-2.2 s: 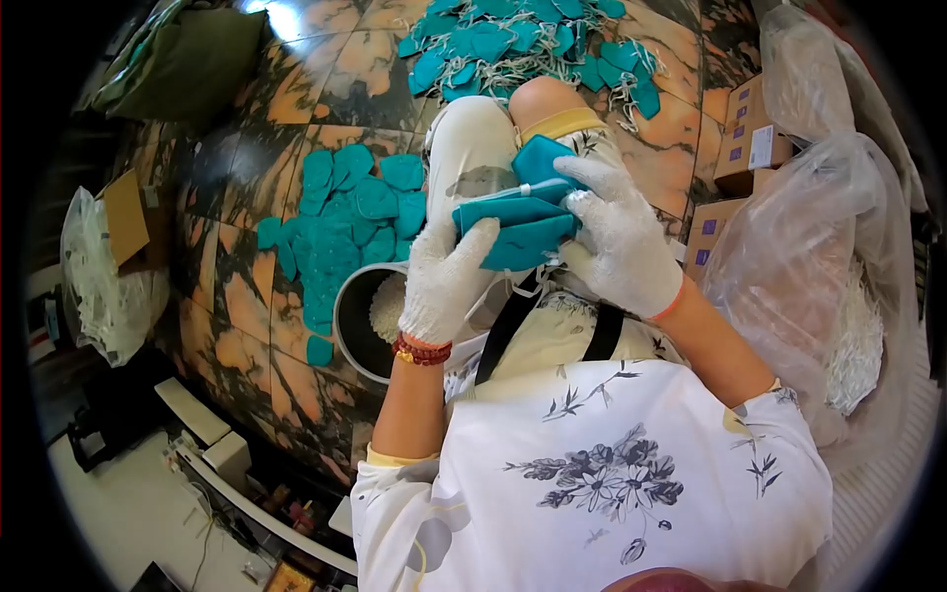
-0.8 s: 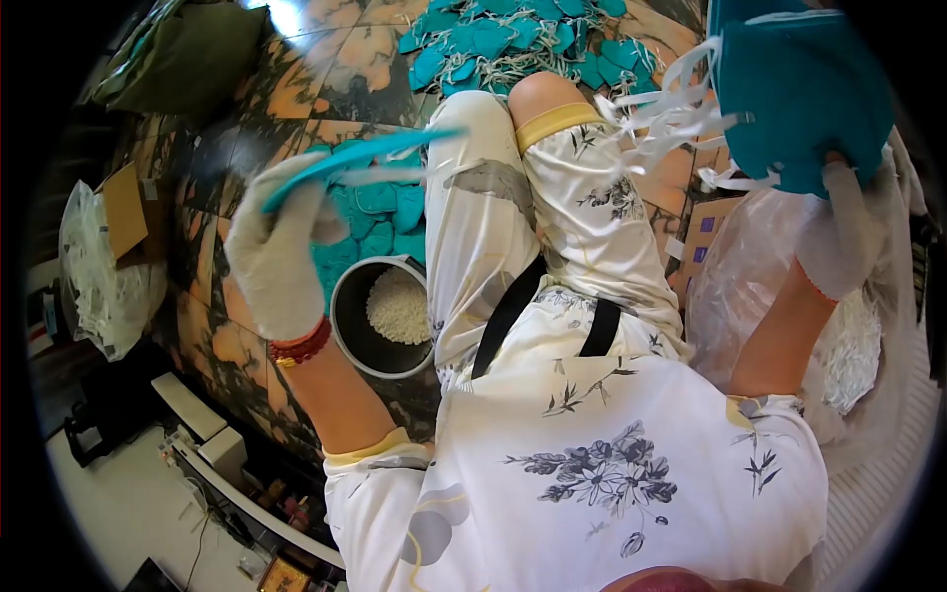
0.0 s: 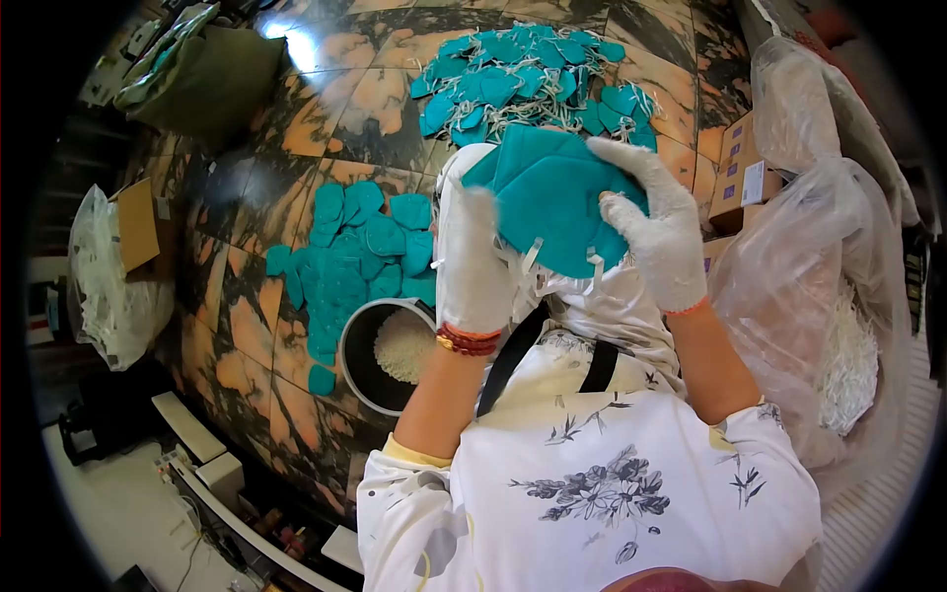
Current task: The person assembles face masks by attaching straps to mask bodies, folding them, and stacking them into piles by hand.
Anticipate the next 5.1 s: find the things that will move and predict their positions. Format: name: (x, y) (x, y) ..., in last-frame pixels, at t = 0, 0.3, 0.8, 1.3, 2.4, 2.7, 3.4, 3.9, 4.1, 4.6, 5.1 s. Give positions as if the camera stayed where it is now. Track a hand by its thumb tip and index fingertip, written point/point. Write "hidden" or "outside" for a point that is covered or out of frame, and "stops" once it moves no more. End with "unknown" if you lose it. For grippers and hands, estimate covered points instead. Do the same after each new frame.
stack of teal face masks: (555, 200) (528, 201) (541, 204) (540, 226) (542, 188) (553, 174) (525, 139) (489, 141) (496, 141) (503, 146) (544, 123)
left hand: (512, 191)/(499, 146) (486, 175)/(443, 143) (495, 206)/(466, 138) (431, 175)/(476, 195) (479, 163)/(500, 145) (493, 166)/(508, 150) (507, 180)/(500, 153) (476, 182)/(463, 151) (491, 178)/(484, 153) (461, 148)/(491, 137) (550, 187)/(526, 144)
right hand: (603, 201)/(592, 151) (592, 191)/(604, 141) (587, 178)/(555, 172) (596, 187)/(561, 182) (596, 145)/(605, 108) (642, 107)/(596, 124) (551, 169)/(543, 183) (582, 226)/(568, 213) (640, 148)/(637, 98) (547, 185)/(530, 149) (571, 144)/(564, 136)

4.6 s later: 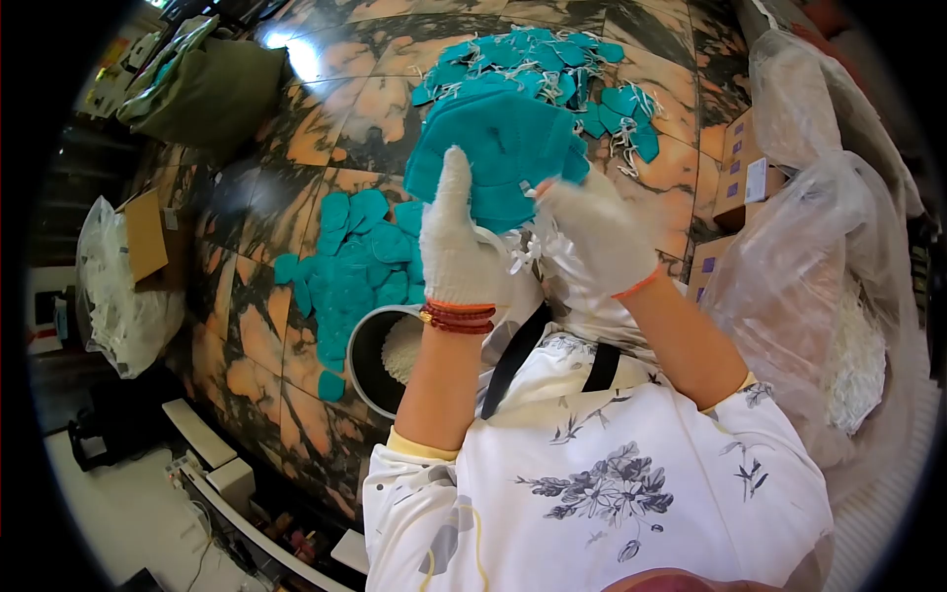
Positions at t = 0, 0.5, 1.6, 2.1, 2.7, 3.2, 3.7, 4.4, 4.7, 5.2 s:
stack of teal face masks: (496, 155) (534, 131) (611, 103) (634, 128) (679, 114) (718, 133) (600, 393) (659, 478) (777, 289) (716, 141)
left hand: (453, 159)/(484, 146) (542, 195)/(518, 152) (500, 302)/(516, 295) (519, 320)/(528, 325) (548, 312)/(560, 316) (551, 322)/(557, 328) (528, 335)/(534, 348) (529, 458)/(523, 444) (376, 372)/(372, 387) (410, 339)/(410, 326)
right hand: (538, 193)/(522, 157) (561, 151)/(556, 143) (649, 122)/(648, 136) (647, 165)/(655, 165) (687, 150)/(679, 142) (706, 160)/(702, 163) (599, 367)/(575, 355) (656, 481)/(623, 447) (757, 293)/(735, 254) (679, 128)/(655, 142)

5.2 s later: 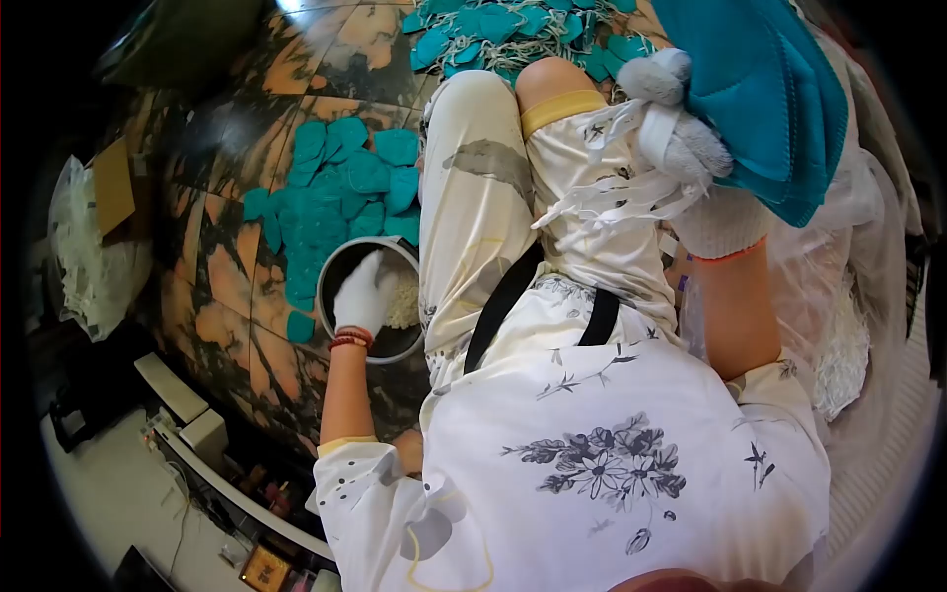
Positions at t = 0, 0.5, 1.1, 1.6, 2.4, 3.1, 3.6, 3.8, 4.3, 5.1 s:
stack of teal face masks: (762, 96) (758, 91) (726, 88) (729, 97) (751, 181) (643, 434) (588, 193) (526, 180) (528, 192) (468, 162)
left hand: (386, 274)/(387, 260) (582, 266)/(602, 200) (616, 210)/(622, 198) (605, 199)/(617, 191) (543, 293)/(543, 298) (488, 380)/(500, 373) (386, 300)/(374, 271) (419, 244)/(395, 191) (523, 224)/(504, 189) (471, 210)/(461, 166)
right hand: (723, 73)/(697, 80) (720, 58)/(672, 58) (712, 66)/(652, 38) (730, 71)/(683, 41) (724, 205)/(692, 157) (662, 428)/(646, 388) (603, 200)/(595, 175) (537, 199)/(530, 170) (528, 220)/(522, 179) (540, 194)/(506, 166)

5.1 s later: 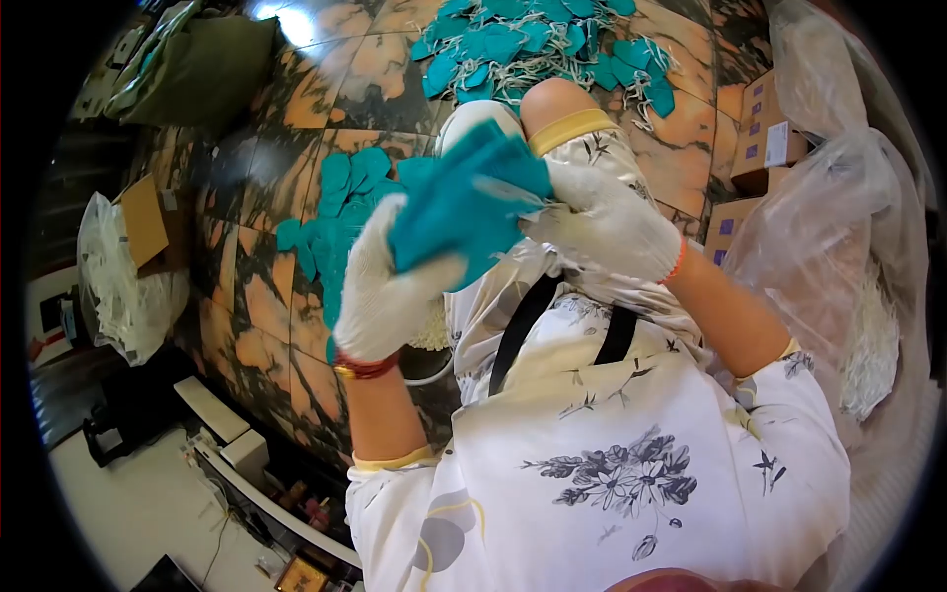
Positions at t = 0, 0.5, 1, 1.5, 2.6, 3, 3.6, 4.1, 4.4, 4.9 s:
stack of teal face masks: (466, 204) (516, 297) (509, 239) (482, 219) (472, 215) (445, 175) (462, 211) (514, 204) (495, 189) (490, 207)
bunch of white elastic straps: hidden hidden hidden hidden hidden hidden hidden hidden (532, 186) (518, 160)
left hand: (471, 251)/(461, 208) (489, 177)/(515, 193) (492, 155)/(481, 170) (483, 128)/(471, 146) (471, 116)/(466, 120) (430, 120)/(433, 137) (528, 146)/(525, 138) (513, 118)/(488, 105) (483, 111)/(463, 126) (477, 132)/(466, 128)
right hand: (538, 227)/(503, 203) (541, 239)/(525, 229) (559, 210)/(524, 176) (483, 216)/(486, 221) (500, 172)/(488, 164) (483, 330)/(502, 326) (505, 186)/(492, 137) (511, 169)/(503, 143) (530, 164)/(538, 124) (508, 129)/(490, 142)

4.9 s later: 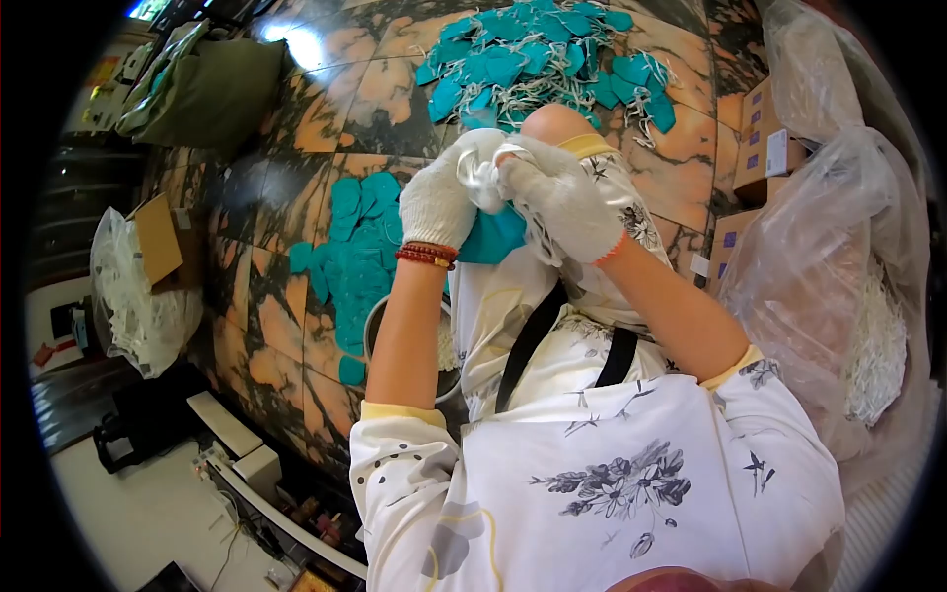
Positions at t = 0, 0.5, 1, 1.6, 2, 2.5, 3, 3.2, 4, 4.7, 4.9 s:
stack of teal face masks: (491, 234) (452, 205) (460, 258) (438, 227) hidden hidden hidden hidden hidden hidden hidden
bunch of white elastic straps: (511, 192) (529, 275) (514, 245) (529, 331) hidden hidden hidden hidden hidden hidden hidden
heap of teal masks with white straps: (521, 61) (521, 61) (521, 61) (521, 61) (521, 61) (521, 61) (521, 61) (521, 61) (518, 65) (532, 122) (531, 134)
left hand: (477, 162)/(466, 158) (432, 164)/(431, 156) (428, 176)/(441, 200) (413, 197)/(413, 194) (319, 205)/(315, 192) (285, 235)/(285, 239) (327, 182)/(334, 185) (355, 136)/(362, 141) (454, 30)/(437, 37) (503, 91)/(493, 78) (514, 122)/(503, 103)
right hand: (500, 164)/(484, 176) (533, 327)/(545, 324) (515, 273)/(495, 248) (508, 355)/(516, 350) unknown

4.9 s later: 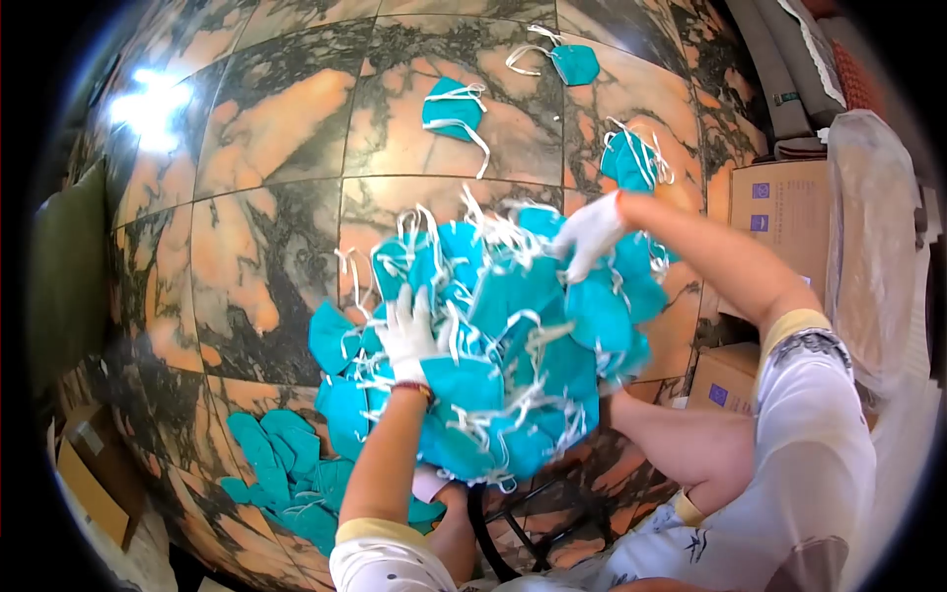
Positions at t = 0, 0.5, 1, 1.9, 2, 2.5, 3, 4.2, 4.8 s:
heap of teal masks with white straps: (481, 343) (493, 339) (493, 335) (502, 335) (502, 335) (478, 373) (514, 526) (514, 526) (497, 383)
left hand: (449, 323)/(421, 288) (443, 329)/(427, 294) (442, 328)/(427, 295) (440, 325)/(427, 294) (437, 325)/(424, 294) (424, 342)/(421, 312) outside outside (412, 402)/(367, 386)
right hand: (573, 284)/(561, 265) (546, 110)/(550, 99) (588, 64)/(594, 65) (590, 153)/(589, 148) (628, 134)/(630, 136) (528, 290)/(527, 288) (572, 591)/(570, 580) (598, 496)/(605, 469) (535, 456)/(536, 440)

